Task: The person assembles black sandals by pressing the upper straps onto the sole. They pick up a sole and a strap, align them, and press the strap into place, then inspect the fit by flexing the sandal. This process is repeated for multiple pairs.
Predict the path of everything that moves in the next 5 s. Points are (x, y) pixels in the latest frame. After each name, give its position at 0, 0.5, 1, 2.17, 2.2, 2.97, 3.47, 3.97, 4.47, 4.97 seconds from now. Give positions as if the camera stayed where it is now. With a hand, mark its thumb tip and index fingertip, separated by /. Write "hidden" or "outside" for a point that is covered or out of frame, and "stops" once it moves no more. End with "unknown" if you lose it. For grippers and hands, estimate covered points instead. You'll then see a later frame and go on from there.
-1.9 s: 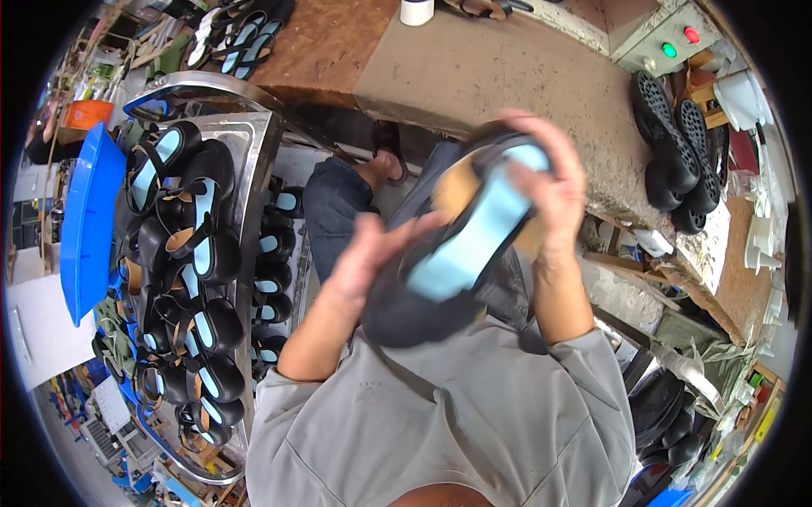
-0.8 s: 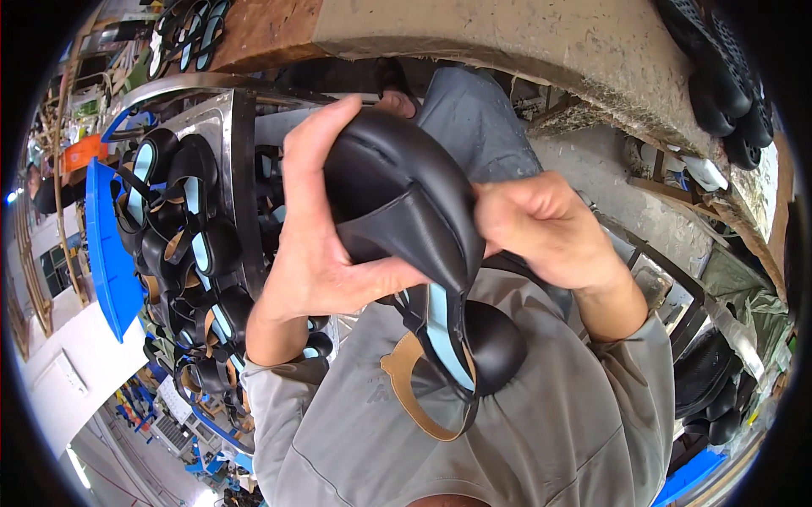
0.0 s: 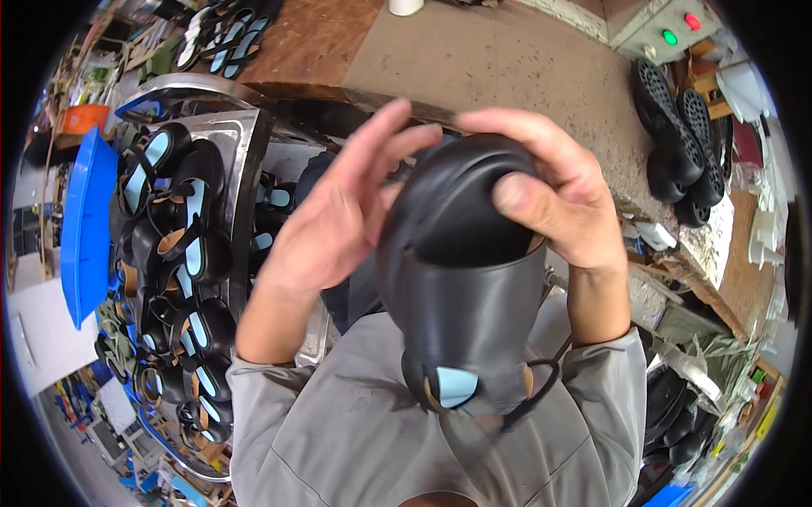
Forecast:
black platform sandal with light blue insole: (464, 279) (446, 306) (455, 311) (408, 226) (402, 224) (427, 140) hidden hidden hidden hidden
black sandal upper with light blue insole: hidden hidden hidden hidden hidden hidden hidden hidden (236, 8) outside
left hand: (410, 281)/(426, 122) (395, 234)/(468, 215) (412, 267)/(478, 242) (395, 266)/(405, 210) (397, 262)/(404, 207) (238, 66)/(266, 26) outside (323, 83)/(343, 82) (330, 147)/(341, 145) (338, 44)/(342, 45)
right hand: (487, 195)/(459, 125) (443, 264)/(430, 182) (471, 252)/(439, 191) (519, 382)/(510, 226) (495, 364)/(510, 232) (506, 285)/(551, 150) unknown

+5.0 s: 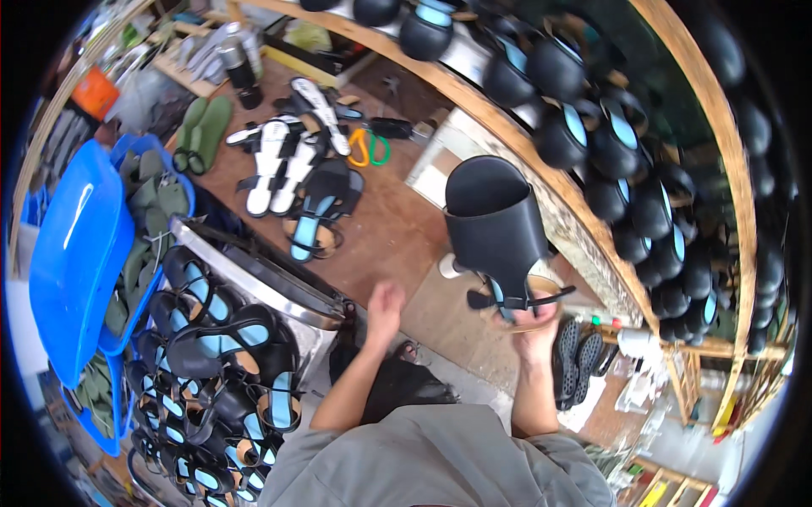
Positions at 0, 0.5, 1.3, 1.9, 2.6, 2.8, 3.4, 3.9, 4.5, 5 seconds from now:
black sandal upper with light blue insole: (501, 241) (554, 317) (407, 409) (416, 387) stops
black honeycomb platform sole: (528, 224) (528, 224) (528, 224) (524, 213) (466, 339) stops
black honeycomb platform sole: (567, 359) (567, 359) (567, 359) (567, 359) (567, 359) (566, 352) (600, 372) (593, 364) (550, 229) (524, 203)
black honeycomb platform sole: (589, 365) (589, 365) (589, 365) (589, 365) (589, 365) (589, 365) (589, 365) (578, 366) (529, 235) hidden
left hand: (400, 291)/(399, 286) (454, 223)/(460, 215) (402, 382)/(405, 372) (402, 351)/(422, 347) (407, 355)/(423, 352) (409, 360)/(422, 355) (407, 361)/(419, 354) (416, 363)/(427, 356) (411, 370)/(426, 363) (396, 355)/(416, 355)
right hand: (514, 303)/(514, 286) (553, 353)/(551, 354) (523, 270)/(521, 251) (519, 236)/(546, 208) (497, 345)/(523, 331) (560, 354)/(573, 351) (593, 378)/(602, 381) (582, 365)/(594, 364) (542, 241)/(546, 232) (541, 326)/(546, 321)

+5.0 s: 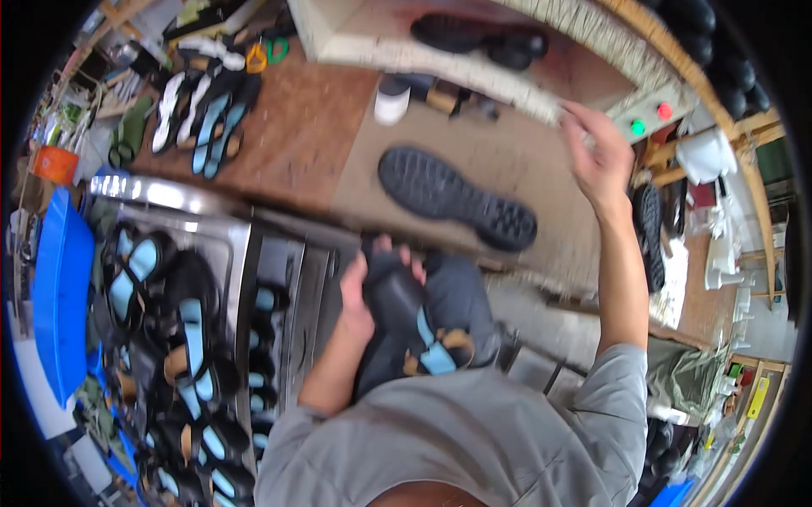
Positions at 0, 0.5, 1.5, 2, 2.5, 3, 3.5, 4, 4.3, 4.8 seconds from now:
black sandal upper with light blue insole: (409, 311) (457, 329) (457, 344) (465, 336) (467, 336) (486, 331) (487, 335) (468, 349) (463, 350) (463, 359)
black honeycomb platform sole: (457, 199) (457, 199) (440, 282) (443, 298) (446, 300) (469, 311) (472, 313) (444, 320) (442, 320) (445, 328)
left hand: (355, 250)/(391, 245) (408, 177)/(378, 166) (429, 286)/(438, 249) (449, 324)/(448, 261) (454, 322)/(454, 266) (473, 335)/(477, 266) (478, 318)/(478, 271) (464, 316)/(462, 280) (461, 318)/(461, 284) (461, 328)/(465, 303)
right hand: (563, 120)/(565, 110) (473, 344)/(456, 331) (478, 353)/(468, 346) (479, 360)/(473, 349) (480, 361)/(475, 349) (498, 349)/(489, 329) (489, 362)/(485, 348) (479, 370)/(472, 352) (477, 366)/(469, 349) (471, 374)/(466, 355)

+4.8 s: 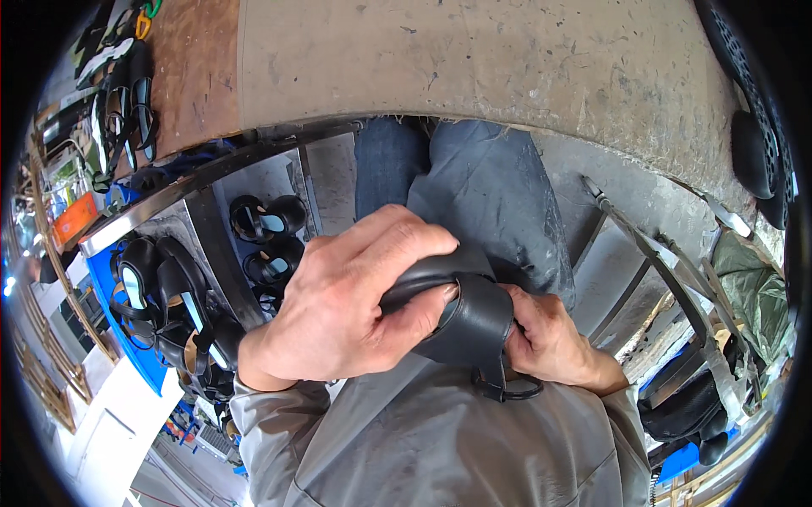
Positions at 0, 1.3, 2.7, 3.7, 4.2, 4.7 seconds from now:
black sandal upper with light blue insole: (467, 319) (473, 361) (480, 354) (470, 367) (467, 361) (474, 384)
black honeycomb platform sole: (438, 266) (447, 323) (428, 302) (423, 342) (427, 338) (464, 345)
left hand: (443, 289)/(444, 243) (459, 395)/(440, 331) (342, 272)/(425, 220) (366, 368)/(420, 256) (401, 429)/(419, 245) (460, 385)/(459, 277)
right hand: (499, 317)/(490, 290) (500, 336)/(492, 318) (459, 364)/(497, 311) (467, 377)/(485, 327) (472, 372)/(490, 317) (508, 401)/(547, 316)

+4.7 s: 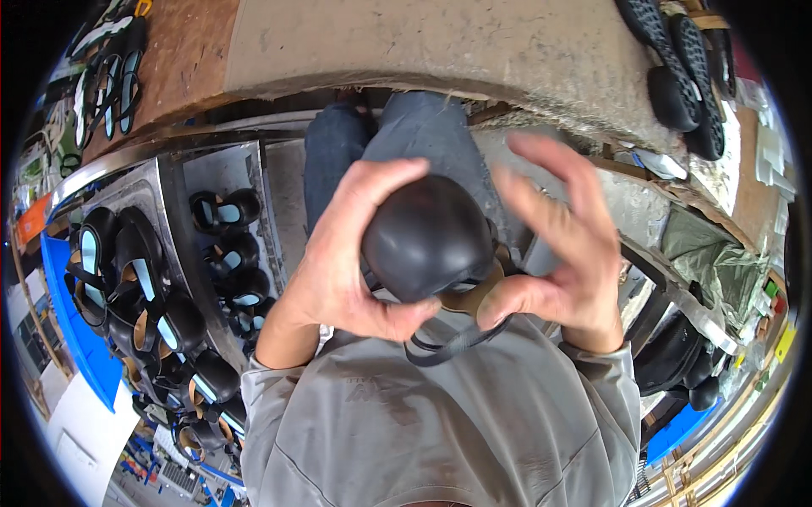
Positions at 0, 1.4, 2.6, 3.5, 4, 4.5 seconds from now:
black sandal upper with light blue insole: (444, 279) (424, 323) (352, 430) (454, 370) (478, 374) (485, 397)
black honeycomb platform sole: (428, 238) (399, 247) (330, 371) (449, 336) (468, 340) (470, 342)
left hand: (428, 302)/(419, 158) (403, 343)/(359, 178) (372, 424)/(325, 404) (435, 411)/(432, 353) (441, 396)/(429, 364) (455, 400)/(436, 397)
right hand: (482, 309)/(499, 174) (442, 268)/(424, 173) (379, 417)/(309, 294) (526, 315)/(478, 168) (571, 331)/(521, 180) (557, 382)/(559, 234)

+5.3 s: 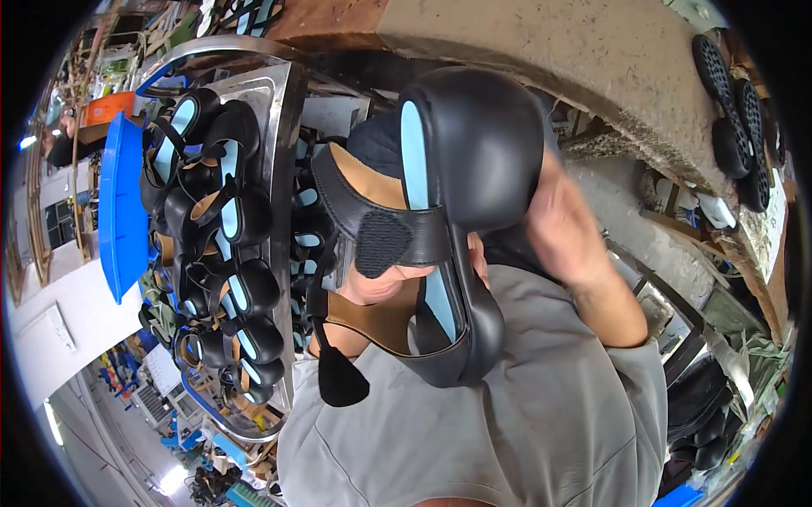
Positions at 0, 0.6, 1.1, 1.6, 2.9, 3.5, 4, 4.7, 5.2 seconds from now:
black sandal upper with light blue insole: (434, 241) (448, 246) (465, 248) (475, 246) (541, 262) (438, 208) (453, 239) (483, 225) (525, 244)
black honeycomb platform sole: (476, 209) (488, 213) (508, 214) (529, 206) (536, 197) (482, 212) (488, 232) (524, 196) (535, 112)
left hand: (426, 266)/(462, 239) (448, 266)/(464, 222) (466, 314)/(488, 239) (476, 314)/(496, 236) (513, 280)/(544, 159) (344, 131)/(350, 85) (461, 271)/(405, 79) (482, 251)/(466, 85) (495, 131)/(509, 66)
right hand: (536, 180)/(492, 110) (463, 259)/(439, 211) (493, 309)/(443, 233) (491, 326)/(475, 251) (547, 288)/(564, 126) (627, 220)/(577, 197) (496, 255)/(470, 220) (539, 184)/(498, 186) (579, 154)/(545, 79)

